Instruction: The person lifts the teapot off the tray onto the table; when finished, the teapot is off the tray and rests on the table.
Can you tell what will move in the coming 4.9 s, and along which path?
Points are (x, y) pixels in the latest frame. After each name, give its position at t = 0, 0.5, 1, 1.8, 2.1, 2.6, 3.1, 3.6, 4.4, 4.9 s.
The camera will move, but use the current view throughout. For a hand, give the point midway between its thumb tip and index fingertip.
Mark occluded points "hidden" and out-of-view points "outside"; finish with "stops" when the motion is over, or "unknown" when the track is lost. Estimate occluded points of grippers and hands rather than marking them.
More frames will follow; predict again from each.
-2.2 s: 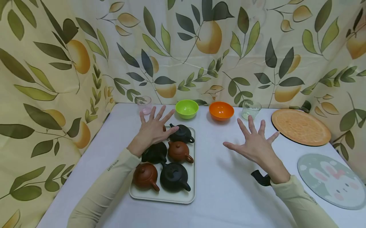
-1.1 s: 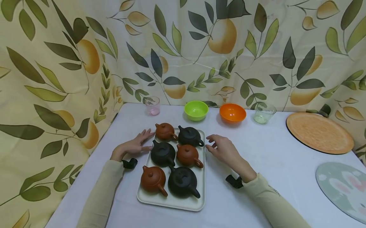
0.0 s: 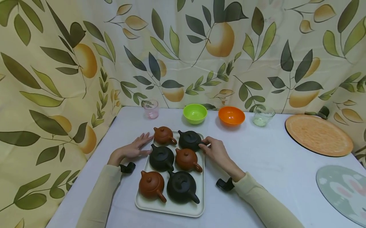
black clay teapot: (190, 141) (195, 140) (222, 141) (270, 143) (279, 144) stops
brown clay teapot: (186, 159) (186, 159) (186, 159) (186, 159) (186, 159) (186, 159) (186, 159) (186, 159) (187, 159) (200, 158)
right hand: (207, 145) (213, 144) (242, 147) (288, 152) (297, 152) (302, 149) (252, 148) (211, 160) (204, 167) (218, 166)

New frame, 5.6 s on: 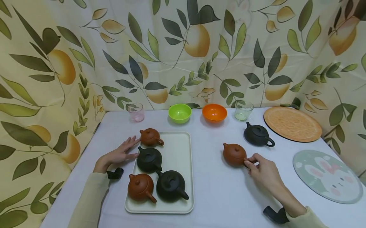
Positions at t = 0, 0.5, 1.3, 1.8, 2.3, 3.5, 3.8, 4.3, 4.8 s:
brown clay teapot: (234, 155) (259, 157) (270, 162) stops
black clay teapot: (171, 185) (171, 185) (171, 185) (171, 185) (171, 185) (172, 183) (173, 183) (184, 169) (206, 146)
right hand: (252, 163) (278, 167) (289, 171) (275, 165) (220, 175) (190, 186) (191, 185) (203, 172) (223, 151)

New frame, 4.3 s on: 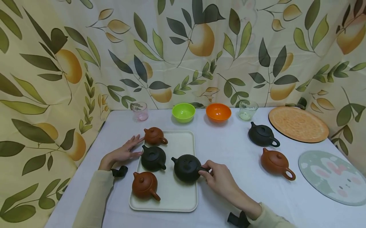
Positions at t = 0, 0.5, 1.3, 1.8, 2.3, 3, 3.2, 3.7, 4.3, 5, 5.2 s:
black clay teapot: (188, 168) (210, 145) (216, 134) stops
brown clay teapot: (145, 184) (145, 184) (145, 184) (145, 184) (145, 184) (145, 184) (145, 184) (144, 185) (156, 187) (186, 169) (199, 163)
right hand: (206, 172) (227, 151) (230, 140) (231, 138) (215, 144) (168, 186) (162, 195) (162, 189) (174, 189) (204, 176) (216, 170)

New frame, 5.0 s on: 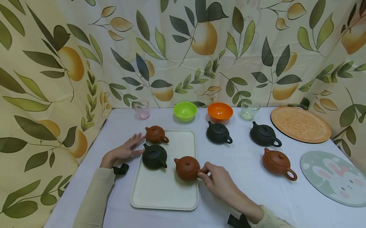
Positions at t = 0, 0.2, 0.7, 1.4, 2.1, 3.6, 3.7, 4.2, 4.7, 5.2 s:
brown clay teapot: (188, 168) (200, 162) (222, 155) stops
black clay teapot: (154, 156) (154, 156) (154, 156) (154, 156) (154, 156) (157, 158) (159, 157) (177, 162) (201, 173) (224, 187)
right hand: (205, 175) (217, 169) (237, 162) (239, 159) (194, 161) (173, 161) (176, 160) (194, 167) (221, 180) (246, 197)

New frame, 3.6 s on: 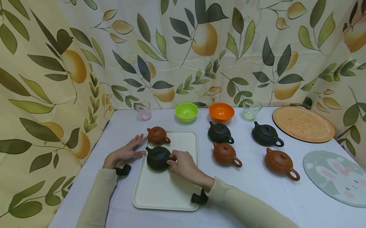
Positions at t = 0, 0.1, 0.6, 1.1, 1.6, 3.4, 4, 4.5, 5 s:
black clay teapot: (159, 158) (161, 157) (178, 162) (203, 173) (226, 188) (288, 198) stops
right hand: (175, 161) (177, 161) (196, 167) (222, 180) (248, 197) (304, 185) (206, 159) (180, 144) (171, 138)

